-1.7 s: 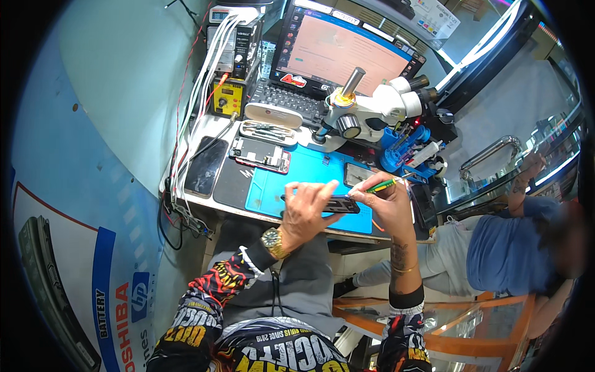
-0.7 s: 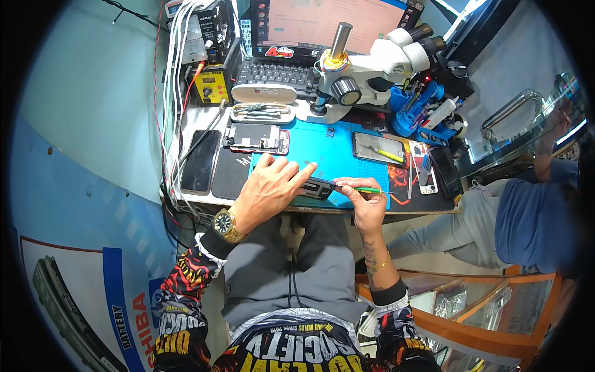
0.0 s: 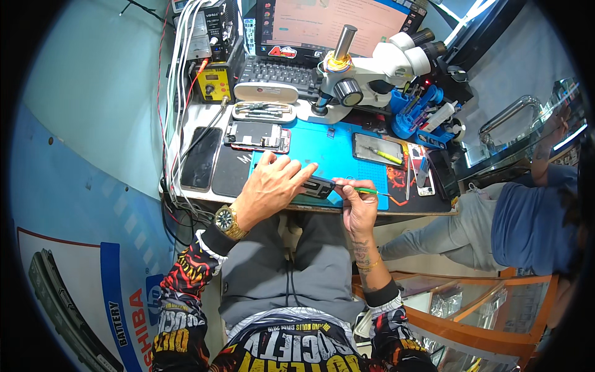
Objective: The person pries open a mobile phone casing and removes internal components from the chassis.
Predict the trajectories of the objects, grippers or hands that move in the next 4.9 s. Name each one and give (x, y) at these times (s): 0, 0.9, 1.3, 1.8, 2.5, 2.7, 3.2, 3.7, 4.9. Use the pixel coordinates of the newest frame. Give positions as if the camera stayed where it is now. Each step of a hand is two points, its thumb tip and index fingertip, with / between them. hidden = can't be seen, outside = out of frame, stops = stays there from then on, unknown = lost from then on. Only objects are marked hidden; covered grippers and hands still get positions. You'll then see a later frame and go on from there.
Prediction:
black phone chassis: (309, 186) (307, 185) (295, 181) (290, 181) (288, 181) (288, 180) (287, 175) (280, 175) (292, 171)
green-handled pry tool: (363, 190) (353, 199) (355, 187) (331, 209) (338, 202) (333, 189) (312, 166) (307, 179) (379, 155)
left hand: (303, 192)/(316, 162) (303, 190)/(306, 169) (283, 180)/(286, 170) (284, 184)/(288, 174) (286, 184)/(285, 175) (287, 179)/(283, 171) (290, 178)/(285, 164) (287, 176)/(284, 164) (277, 169)/(270, 160)
right hand: (346, 188)/(351, 185) (337, 193)/(337, 188) (333, 188)/(335, 183) (316, 193)/(313, 184) (313, 190)/(313, 187) (310, 184)/(313, 178) (292, 169)/(293, 164) (287, 174)/(285, 168) (364, 144)/(353, 140)

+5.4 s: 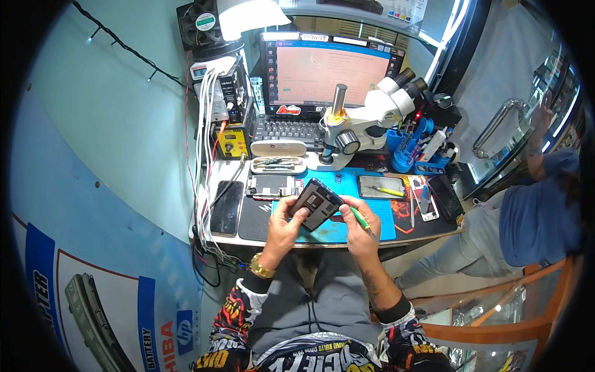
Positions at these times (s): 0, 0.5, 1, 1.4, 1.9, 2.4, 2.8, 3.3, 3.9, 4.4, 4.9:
black phone chassis: (316, 205) (316, 215) (318, 216) (320, 212) (325, 215) (324, 215) (321, 218) (319, 216) (292, 207) (286, 202) (289, 201)
green-handled pry tool: (359, 217) (348, 223) (356, 230) (347, 240) (358, 189) (362, 221) (351, 232) (353, 221) (323, 232) (323, 221) (315, 228)
left hand: (307, 210)/(302, 200) (337, 222)/(300, 184) (336, 215)/(303, 197) (336, 216)/(316, 197) (339, 214)/(324, 202) (331, 217)/(322, 204) (325, 221)/(323, 205) (323, 220)/(316, 209) (280, 195)/(271, 198) (274, 187)/(263, 193) (280, 188)/(269, 193)
right hand: (343, 205)/(336, 197) (331, 216)/(331, 203) (336, 223)/(341, 217) (334, 225)/(334, 214) (337, 200)/(341, 198) (339, 218)/(342, 214) (332, 222)/(338, 219) (332, 220)/(334, 216) (311, 223)/(312, 215) (307, 217)/(308, 209) (303, 219)/(304, 209)

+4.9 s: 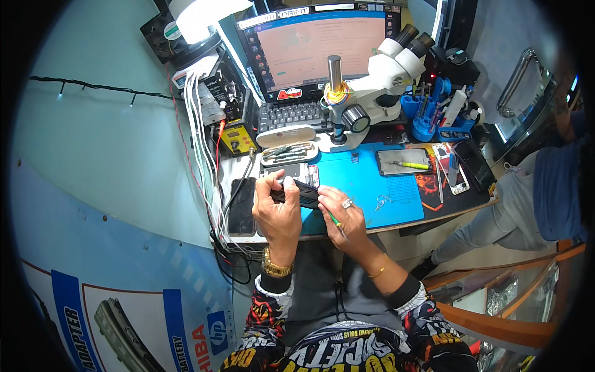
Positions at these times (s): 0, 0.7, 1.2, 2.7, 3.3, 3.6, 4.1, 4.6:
black phone chassis: (301, 193) (303, 193) (300, 194) (303, 192) (305, 192) (318, 196) (335, 196) (328, 187)
green-handled pry tool: (333, 219) (355, 204) (351, 204) (353, 210) (363, 206) (391, 206) (364, 186) (352, 223)
left hand: (289, 181)/(278, 187) (289, 176)/(274, 184) (288, 177)/(273, 179) (287, 172)/(275, 179) (293, 172)/(278, 178) (339, 190)/(288, 165) (364, 190)/(309, 170) (351, 188)/(310, 170)
right hand: (319, 209)/(319, 200) (340, 203)/(334, 199) (335, 205)/(331, 200) (339, 208)/(339, 201) (347, 206)/(343, 201) (369, 204)/(367, 195) (345, 194)/(340, 185) (342, 209)/(332, 195)

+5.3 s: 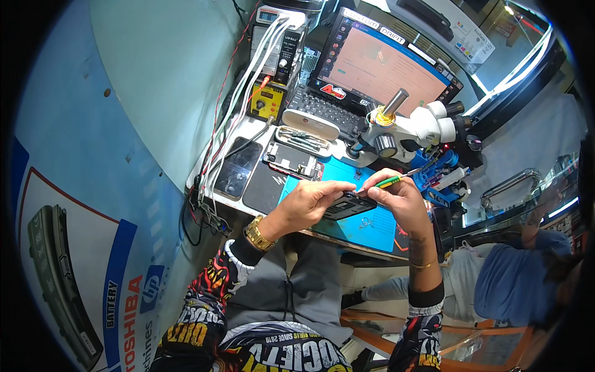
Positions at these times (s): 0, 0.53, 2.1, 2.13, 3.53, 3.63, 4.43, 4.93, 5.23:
black phone chassis: (346, 205) (344, 208) (345, 202) (345, 201) (340, 206) (338, 207) (325, 200) (325, 189) (323, 186)
green-handled pry tool: (386, 182) (385, 184) (370, 178) (369, 179) (377, 229) (375, 235) (367, 216) (352, 207) (349, 202)
left hand: (338, 193)/(352, 179) (327, 203)/(343, 193) (356, 209)/(341, 180) (356, 208)/(340, 180) (348, 218)/(339, 190) (347, 220)/(330, 188) (335, 205)/(317, 180) (331, 183)/(314, 165) (332, 178)/(315, 161)
right hand: (368, 190)/(366, 189) (367, 193)/(364, 191) (354, 184)/(351, 184) (353, 185)/(350, 185) (359, 221)/(364, 213) (358, 226)/(361, 219) (350, 207)/(347, 196) (337, 198)/(337, 188) (335, 194)/(336, 183)

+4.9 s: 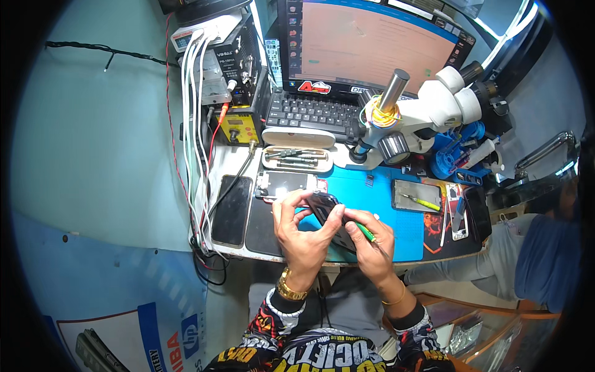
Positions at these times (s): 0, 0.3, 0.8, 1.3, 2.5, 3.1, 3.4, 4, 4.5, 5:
black phone chassis: (329, 218) (327, 214) (324, 213) (343, 231) (378, 226) (364, 233) (343, 222) (318, 219) (317, 217) (323, 224)
green-handled pry tool: (365, 232) (361, 225) (358, 229) (382, 270) (427, 238) (426, 250) (419, 244) (368, 254) (352, 265) (380, 229)
left hand: (335, 208)/(310, 193) (335, 202)/(310, 187) (330, 206)/(309, 188) (360, 237)/(333, 214) (393, 235)/(366, 227) (387, 243)/(346, 205) (354, 216)/(332, 187) (303, 196)/(285, 189) (311, 194)/(286, 191) (317, 206)/(292, 197)
right hand: (346, 225)/(344, 213) (343, 218)/(342, 206) (341, 219)/(342, 206) (361, 257)/(368, 244) (408, 233)/(407, 225) (404, 245)/(402, 235) (399, 241)/(397, 228) (349, 249)/(350, 238) (340, 246)/(343, 237) (364, 229)/(357, 228)

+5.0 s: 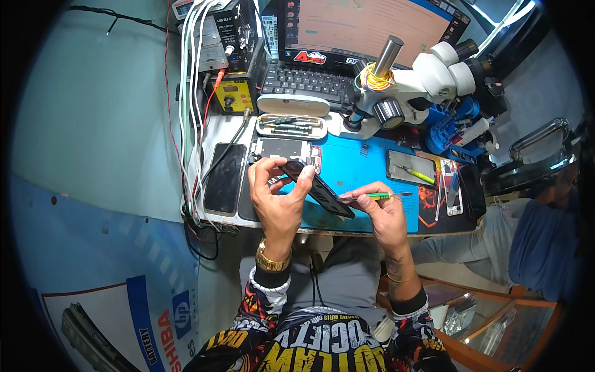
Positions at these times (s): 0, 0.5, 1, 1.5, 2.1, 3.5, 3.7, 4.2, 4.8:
black phone chassis: (317, 189) (314, 187) (303, 194) (306, 203) (351, 199) (367, 199) stops
green-handled pry tool: (376, 196) (348, 239) (350, 259) (367, 258) (393, 255) (408, 219) (415, 209) (392, 250) (418, 204)
left hand: (311, 170)/(287, 161) (304, 170)/(281, 164) (297, 191)/(271, 171) (297, 217)/(265, 178) (365, 209)/(338, 178) (376, 210)/(371, 182) (378, 211)/(372, 184) (378, 205)/(373, 179) (376, 208)/(361, 171)
right hand: (359, 195)/(352, 195) (336, 219)/(339, 209) (329, 238)/(329, 230) (324, 255)/(328, 246) (368, 232)/(377, 220) (390, 215)/(392, 200) (394, 208)/(394, 197) (383, 224)/(385, 207) (395, 202)/(395, 194)

